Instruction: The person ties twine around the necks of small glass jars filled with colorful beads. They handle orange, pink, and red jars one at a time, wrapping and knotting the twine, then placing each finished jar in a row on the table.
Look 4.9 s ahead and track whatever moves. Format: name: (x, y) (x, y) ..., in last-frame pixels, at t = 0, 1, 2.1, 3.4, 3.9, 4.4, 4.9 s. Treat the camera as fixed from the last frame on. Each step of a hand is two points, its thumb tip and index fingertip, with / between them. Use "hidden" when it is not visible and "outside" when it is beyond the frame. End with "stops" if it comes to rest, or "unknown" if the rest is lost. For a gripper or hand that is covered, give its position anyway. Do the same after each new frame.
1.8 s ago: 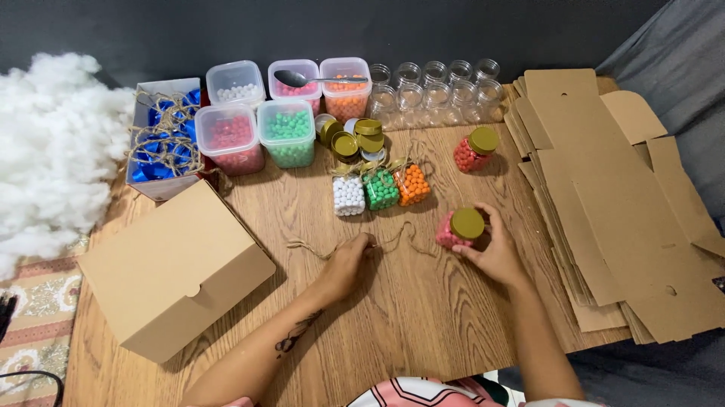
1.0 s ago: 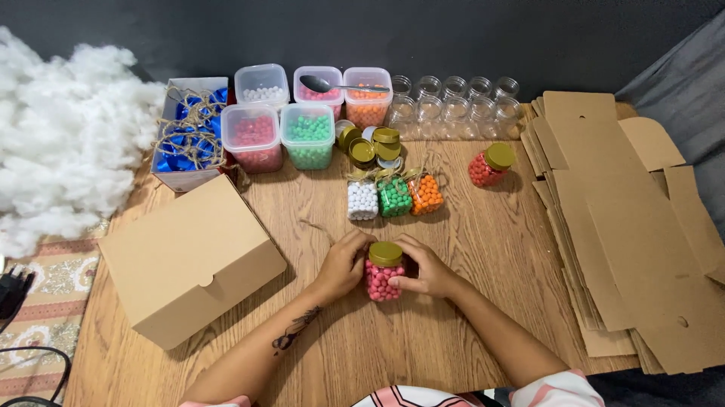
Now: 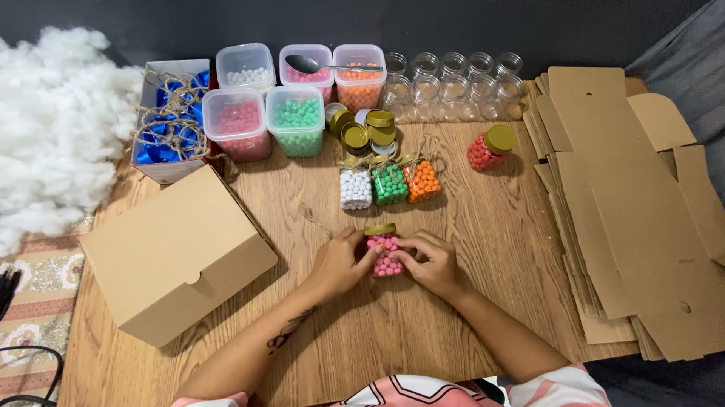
piece of jute twine: (368, 236) (359, 237) (384, 211) (379, 220) (379, 208) (376, 223) (368, 226)
left hand: (381, 252)/(369, 244) (314, 207)/(300, 214) (390, 217)/(392, 204) (379, 202)/(390, 200) (359, 207)/(366, 212) (320, 234)/(322, 243) (318, 233)/(324, 227)
right hand: (389, 251)/(392, 241) (388, 249)/(386, 244) (396, 197)/(384, 188) (392, 198)/(355, 182) (396, 202)/(395, 202) (429, 218)/(429, 217) (426, 222)/(416, 212)

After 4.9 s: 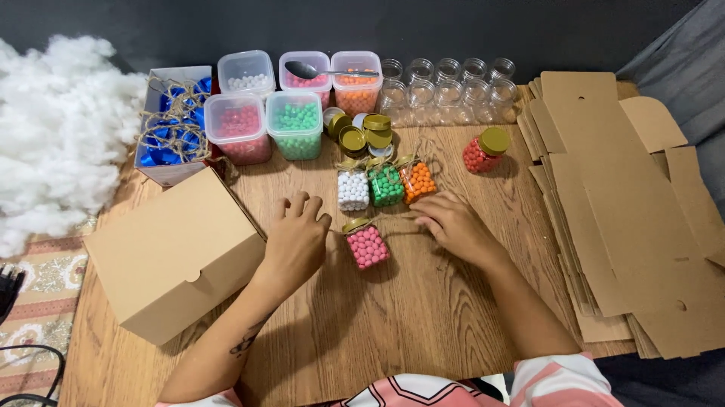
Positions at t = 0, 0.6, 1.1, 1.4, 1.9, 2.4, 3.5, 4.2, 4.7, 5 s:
left hand: (316, 231)/(321, 225) (346, 238)/(348, 237) (356, 240)/(358, 246) (358, 228)/(366, 236) (364, 229)/(366, 235) (356, 226)/(365, 222) (358, 235)/(364, 231) (361, 232)/(363, 235) (359, 230)/(354, 226) (359, 232)/(354, 225)
right hand: (421, 221)/(412, 211) (381, 220)/(374, 217) (380, 219)/(378, 218) (376, 221)/(375, 220) (371, 221)/(373, 227) (376, 228)/(368, 212) (372, 228)/(366, 215) (370, 230)/(372, 215) (370, 235)/(371, 231) (367, 235)/(368, 225)

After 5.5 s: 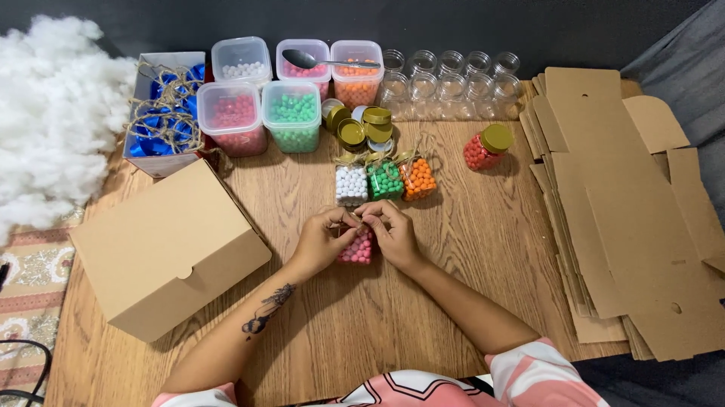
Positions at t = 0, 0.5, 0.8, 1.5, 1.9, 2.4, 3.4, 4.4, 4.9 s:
gold-lidded jar of pink beads: (357, 243) (355, 242) (356, 245) (358, 244) (355, 243) (352, 244) (356, 245) (370, 242) (375, 240)
left hand: (357, 232)/(356, 226) (349, 223)/(359, 218) (352, 226)/(352, 231) (345, 224)/(350, 212) (349, 222)/(351, 213) (346, 225)/(357, 219) (347, 224)/(348, 227) (353, 237)/(347, 236) (355, 232)/(350, 238)
right hand: (362, 212)/(361, 216) (365, 226)/(355, 205) (358, 228)/(350, 204) (361, 223)/(358, 203) (357, 225)/(356, 197) (359, 227)/(358, 199) (373, 232)/(368, 208) (379, 218)/(384, 195) (389, 209)/(393, 199)

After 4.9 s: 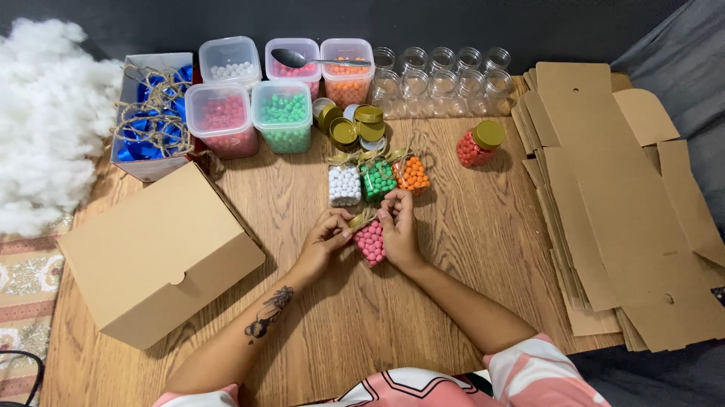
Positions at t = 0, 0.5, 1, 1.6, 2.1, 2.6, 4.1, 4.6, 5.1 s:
gold-lidded jar of pink beads: (370, 239) (373, 237) (372, 235) (386, 248) (447, 177) (444, 167) stops
piece of jute twine: (362, 223) (364, 221) (363, 221) (376, 232) (441, 162) (439, 147) stops
piece of jute twine: hidden hidden hidden hidden hidden hidden (137, 78) (287, 203) (369, 241)
left hand: (350, 231)/(345, 238) (347, 227)/(347, 233) (352, 228)/(346, 235) (346, 226)/(347, 232) (356, 235)/(356, 234) (363, 241)/(363, 241) (116, 33)/(106, 29) (285, 191)/(322, 160) (364, 254)/(373, 248)
right hand: (383, 207)/(387, 198) (379, 203)/(389, 196) (381, 204)/(382, 197) (382, 269)/(377, 247) (443, 188)/(451, 162) (441, 178)/(456, 151) (435, 175)/(452, 146) (435, 177)/(455, 151) (386, 241)/(369, 227)

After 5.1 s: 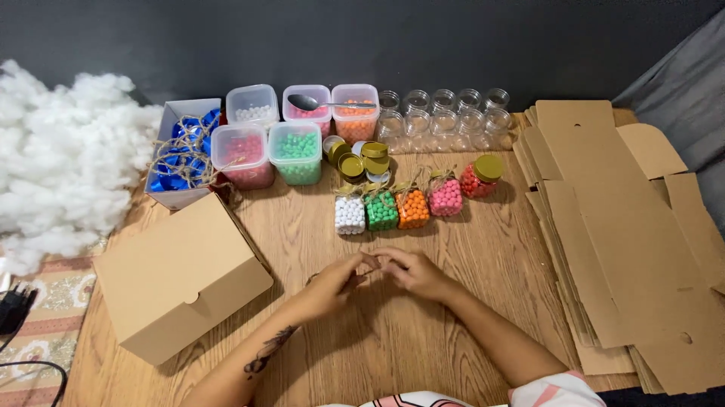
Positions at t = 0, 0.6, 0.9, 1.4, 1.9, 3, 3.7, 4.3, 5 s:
gold-lidded jar of red beads: (481, 176) (481, 176) (481, 176) (481, 176) (491, 185) (380, 280) (380, 273) (382, 275) (375, 278)
piece of jute twine: (369, 268) (392, 258) (392, 248) (365, 254) (364, 258) (328, 266) (328, 266) (328, 266) (367, 253)
left hand: (364, 281)/(373, 274) (333, 262)/(339, 261) (334, 254)/(334, 252) (358, 258)/(362, 247) (361, 261)/(358, 259) (365, 260)/(372, 258) (358, 262)/(368, 235) (359, 266)/(368, 251) (369, 261)/(373, 249)
right hand: (387, 269)/(371, 254) (442, 252)/(445, 256) (458, 239)/(462, 249) (482, 198)/(514, 172) (473, 194)/(503, 187) (371, 295)/(377, 262) (379, 268)/(376, 247) (380, 268)/(381, 251) (369, 274)/(375, 253)

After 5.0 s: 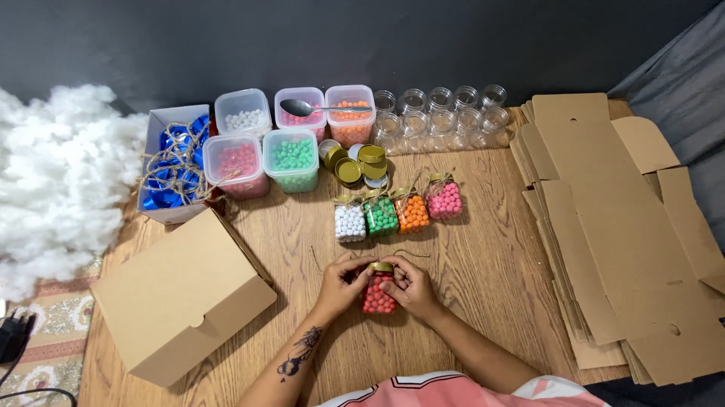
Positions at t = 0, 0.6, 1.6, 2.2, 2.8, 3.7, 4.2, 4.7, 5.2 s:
piece of jute twine: (369, 262) (371, 266) (365, 270) (357, 274) (355, 270) (376, 282) (377, 279) (392, 264) (386, 262)
left hand: (372, 269)/(375, 257) (372, 266)/(374, 254) (365, 272)/(369, 261) (312, 275)/(314, 275) (303, 259)/(313, 259) (295, 254)/(288, 260) (361, 240)/(354, 258) (397, 265)/(401, 259) (387, 255)/(386, 250)
right hand: (373, 284)/(378, 262) (380, 279)/(386, 259) (380, 279)/(381, 266) (379, 281)/(381, 268) (384, 281)/(387, 269) (453, 259)/(444, 257) (418, 252)/(409, 248) (397, 253)/(391, 248) (396, 256)/(397, 253)

